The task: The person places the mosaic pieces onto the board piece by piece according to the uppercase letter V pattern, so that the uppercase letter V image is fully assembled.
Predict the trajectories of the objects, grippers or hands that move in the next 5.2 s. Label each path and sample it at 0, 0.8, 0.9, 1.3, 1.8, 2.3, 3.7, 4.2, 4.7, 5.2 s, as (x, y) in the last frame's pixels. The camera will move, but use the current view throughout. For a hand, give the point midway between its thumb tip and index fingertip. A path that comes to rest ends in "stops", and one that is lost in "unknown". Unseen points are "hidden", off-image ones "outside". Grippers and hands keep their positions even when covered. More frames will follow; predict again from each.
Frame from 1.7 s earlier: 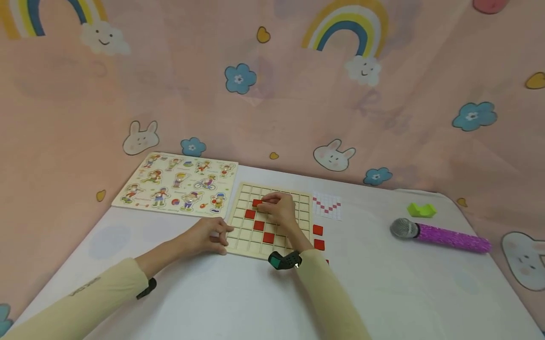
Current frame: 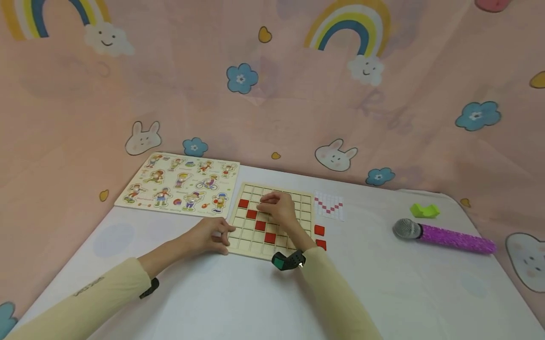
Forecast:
red square mosaic tile: (326, 264) (326, 264) (326, 264) (326, 264) (325, 261) (330, 252) (302, 233) (293, 232) (288, 231) (285, 230)
right hand: (268, 203) (341, 227) (344, 233) (337, 259) (336, 259) (342, 248) (314, 230) (304, 228) (298, 228) (296, 228)

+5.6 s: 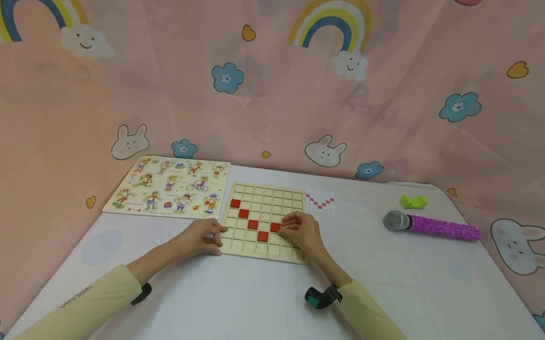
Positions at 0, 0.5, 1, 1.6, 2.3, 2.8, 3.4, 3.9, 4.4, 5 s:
red square mosaic tile: (313, 240) (313, 240) (313, 240) (313, 240) (315, 240) (317, 234) (307, 227) (298, 222) (294, 220) (288, 219)
right hand: (288, 226) (296, 224) (315, 224) (326, 236) (325, 238) (327, 232) (319, 224) (309, 220) (304, 218) (299, 217)

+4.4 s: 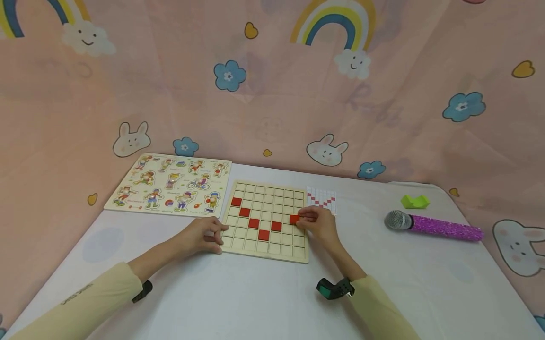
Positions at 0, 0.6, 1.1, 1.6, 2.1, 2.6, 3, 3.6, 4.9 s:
red square mosaic tile: (313, 225) (313, 225) (313, 225) (313, 225) (313, 225) (313, 225) (314, 223) (315, 214) (301, 211)
right hand: (305, 217) (300, 216) (298, 216) (304, 215) (322, 218) (324, 223) (326, 220) (328, 212) (312, 208)

